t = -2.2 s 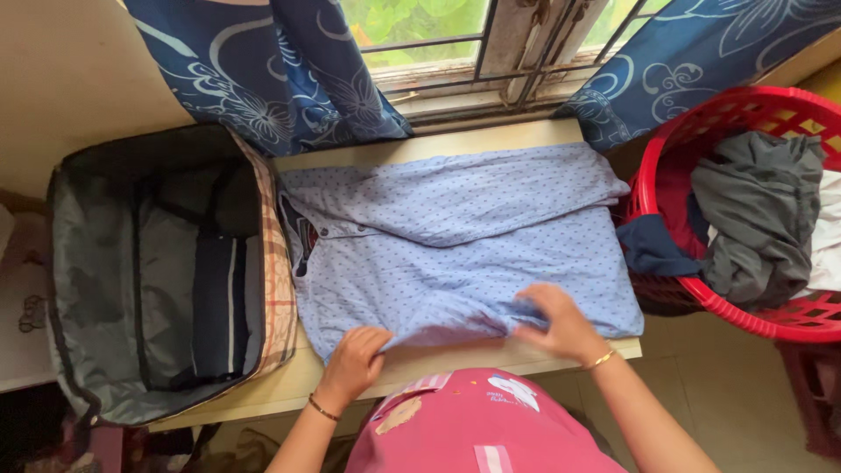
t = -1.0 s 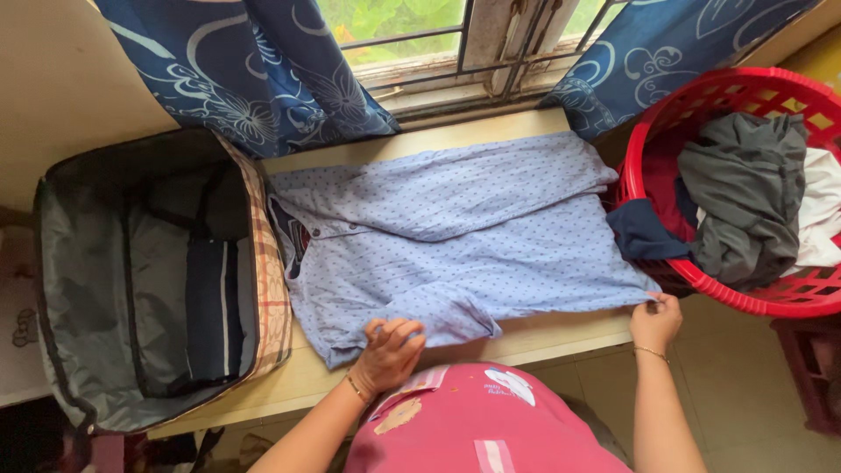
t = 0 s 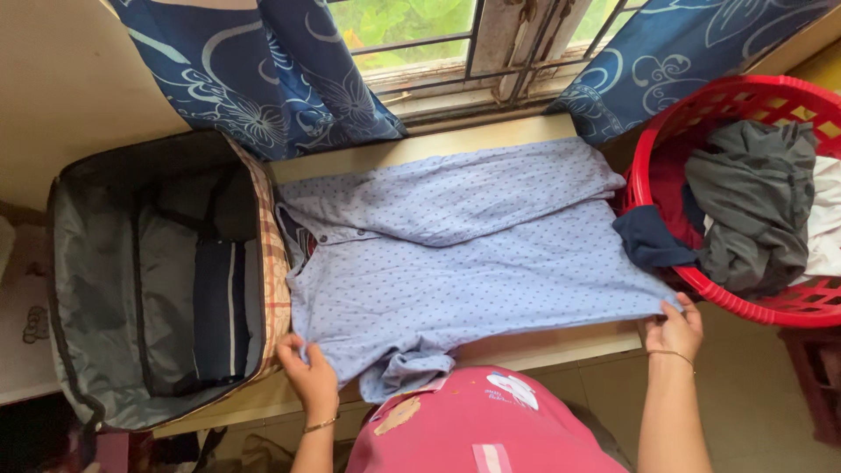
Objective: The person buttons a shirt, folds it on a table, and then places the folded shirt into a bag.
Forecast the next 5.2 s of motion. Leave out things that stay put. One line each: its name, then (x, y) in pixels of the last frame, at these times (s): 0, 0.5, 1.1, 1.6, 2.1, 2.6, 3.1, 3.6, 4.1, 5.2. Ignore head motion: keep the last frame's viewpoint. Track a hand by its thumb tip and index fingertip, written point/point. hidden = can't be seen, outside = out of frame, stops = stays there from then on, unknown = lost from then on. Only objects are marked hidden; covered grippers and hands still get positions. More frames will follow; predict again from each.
light blue dotted shirt: (456, 250) (456, 252) (461, 249) (450, 223) (443, 226) stops
navy blue garment: (650, 239) (650, 239) (650, 239) (650, 239) (650, 239) (650, 239) (650, 239) (654, 193) (677, 166) (754, 214)
left hand: (310, 344)/(302, 336) (327, 337)/(298, 323) (295, 292)/(303, 281) (310, 253)/(297, 240) (312, 256)/(290, 243) (330, 295)/(317, 268) (330, 293)/(317, 267) stops
right hand: (661, 299)/(681, 288) (658, 296)/(665, 287) (684, 281)/(690, 267) (637, 170)/(640, 170) (620, 176)/(621, 158) (667, 224)/(632, 222) (620, 219)/(644, 216) (599, 216)/(613, 223) (690, 181)/(701, 168) (621, 208)/(614, 225)

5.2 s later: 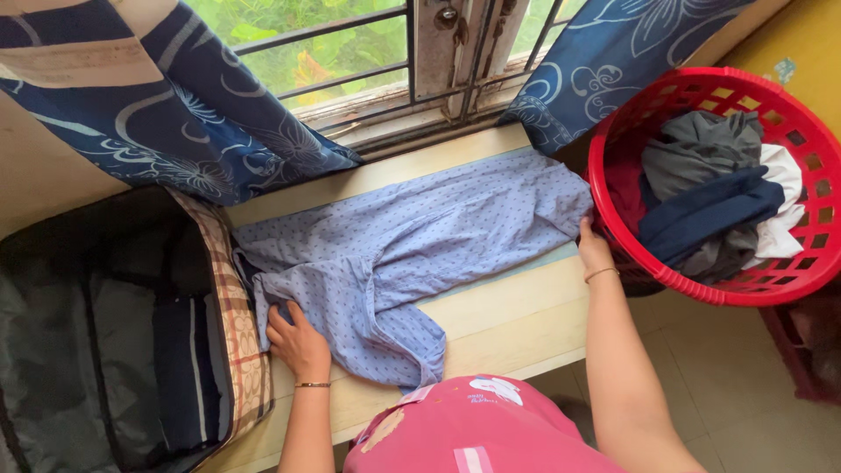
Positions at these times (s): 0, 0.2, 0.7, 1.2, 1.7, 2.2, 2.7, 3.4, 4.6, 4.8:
light blue dotted shirt: (413, 244) (414, 245) (412, 247) (418, 244) (417, 239) (409, 241) (413, 250) (405, 261) (394, 255) (397, 254)
left hand: (302, 322)/(291, 302) (302, 322)/(291, 303) (302, 326)/(287, 302) (496, 287)/(504, 276) (503, 287)/(522, 271) (466, 220)/(484, 195) (307, 299)/(308, 281) (287, 305)/(258, 271) (290, 268)/(267, 259) (270, 256)/(263, 237)
right hand: (585, 219)/(581, 234) (584, 214)/(580, 223) (590, 227)/(589, 227) (583, 204)/(590, 175) (579, 190)/(584, 166) (576, 219)/(569, 234) (476, 324)/(465, 307) (494, 189)/(480, 189) (553, 4)/outside outside

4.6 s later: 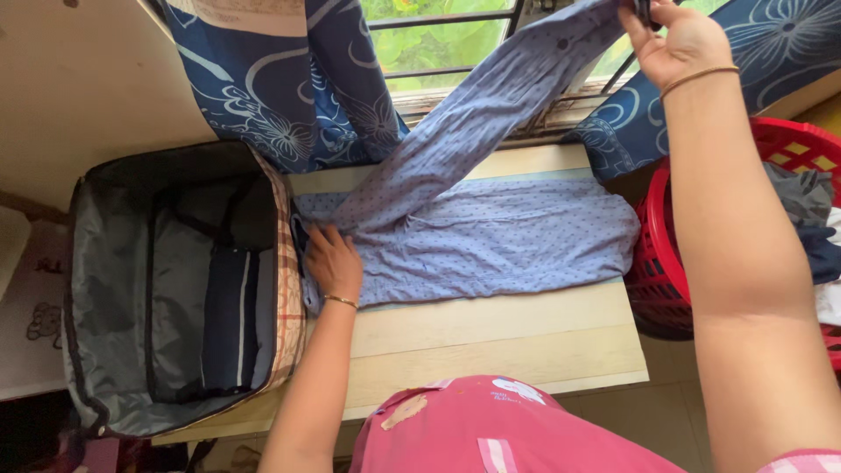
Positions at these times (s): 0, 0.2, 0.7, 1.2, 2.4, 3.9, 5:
light blue dotted shirt: (453, 236) (459, 235) (474, 229) (467, 236) (460, 270) (466, 275) (476, 272)
left hand: (349, 238)/(329, 227) (332, 224)/(329, 205) (328, 259)/(335, 247) (367, 289)/(345, 273) (440, 285)/(419, 280) (383, 172)/(373, 179) (440, 195)/(420, 197)
right hand: outside outside (671, 177)/(681, 153) (546, 220)/(535, 199) (467, 248)/(484, 229) (483, 174)/(493, 175) (493, 195)/(505, 188)

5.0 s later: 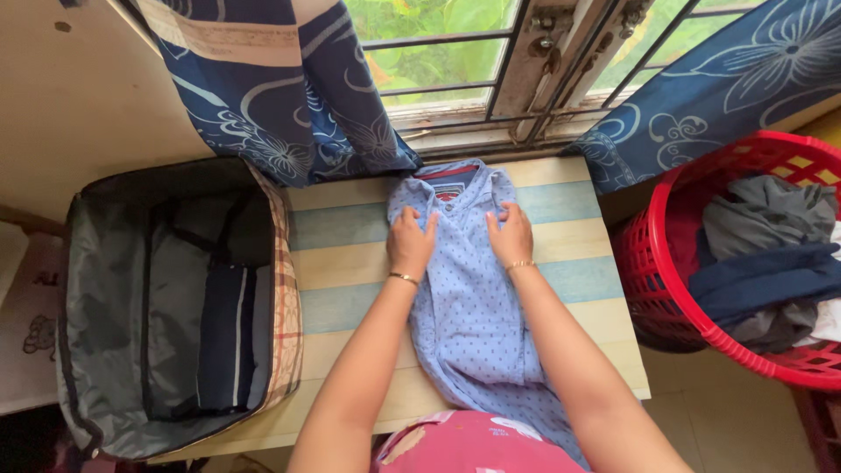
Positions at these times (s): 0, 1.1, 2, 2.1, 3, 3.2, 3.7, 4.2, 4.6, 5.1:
light blue dotted shirt: (470, 296) (469, 292) (487, 305) (488, 304) (467, 302) (471, 300) (469, 291) (479, 291) (531, 325) (529, 326)
left hand: (434, 218)/(414, 220) (430, 202)/(413, 180) (394, 197)/(375, 192) (370, 196)/(347, 190) (402, 233)/(400, 213) (385, 229)/(381, 210) (471, 285)/(477, 269) (547, 378)/(571, 359) (529, 299)/(522, 262) (531, 282)/(566, 275)
right hand: (487, 218)/(500, 210) (488, 278)/(519, 256) (532, 341)/(549, 298) (534, 327)/(549, 286) (601, 381)/(606, 365) (613, 335)/(616, 321) (637, 367)/(667, 363) (651, 358)/(643, 361) (719, 417)/(708, 386) (626, 353)/(626, 307)

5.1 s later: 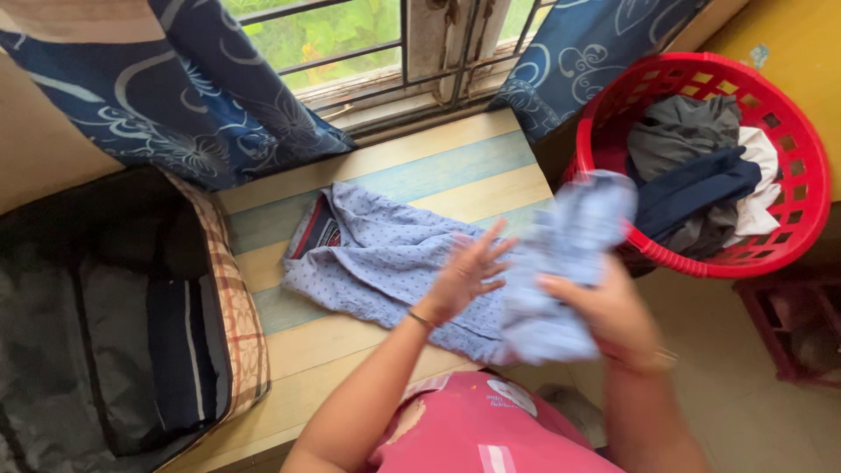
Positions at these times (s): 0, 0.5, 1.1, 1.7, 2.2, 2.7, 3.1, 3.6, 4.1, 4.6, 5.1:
light blue dotted shirt: (460, 279) (391, 269) (404, 267) (393, 267) (388, 262) (404, 263) (415, 246) (404, 242) (385, 255) (385, 254) (397, 261)
left hand: (463, 241)/(498, 231) (291, 194)/(351, 212) (325, 223)/(316, 226) (344, 229)/(326, 203) (363, 258)/(344, 227) (311, 270)/(297, 267) (391, 318)/(381, 332) (353, 276)/(342, 276) (376, 326)/(359, 338) (376, 362)/(392, 338) (386, 375)/(389, 348)
right hand: (547, 286)/(546, 246) (456, 236)/(461, 213) (483, 235)/(491, 237) (445, 247)/(450, 215) (411, 335)/(422, 274) (489, 248)/(504, 215) (443, 212)/(454, 179) (447, 217)/(448, 187) (445, 272)/(459, 264) (477, 315)/(447, 301) (464, 326)/(450, 314)

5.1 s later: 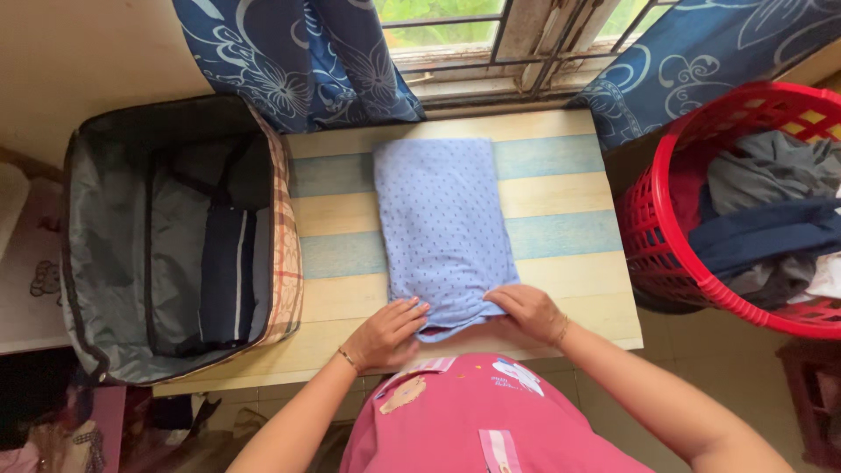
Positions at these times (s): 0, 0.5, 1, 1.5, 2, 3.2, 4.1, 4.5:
light blue dotted shirt: (444, 236) (450, 240) (450, 229) (449, 228) (452, 227) (453, 224) (454, 233) (459, 227)
left hand: (414, 345)/(422, 320) (417, 327)/(437, 309) (416, 308)/(413, 298) (431, 303)/(444, 282) (433, 304)/(453, 279) (450, 293)/(459, 250) (452, 303)/(463, 253) (454, 297)/(454, 252)
right hand: (501, 313)/(489, 298) (495, 332)/(478, 307) (498, 305)/(489, 295) (487, 280)/(493, 285) (480, 299)/(468, 282) (481, 211)/(499, 216) (444, 218)/(433, 193) (459, 295)/(463, 259)

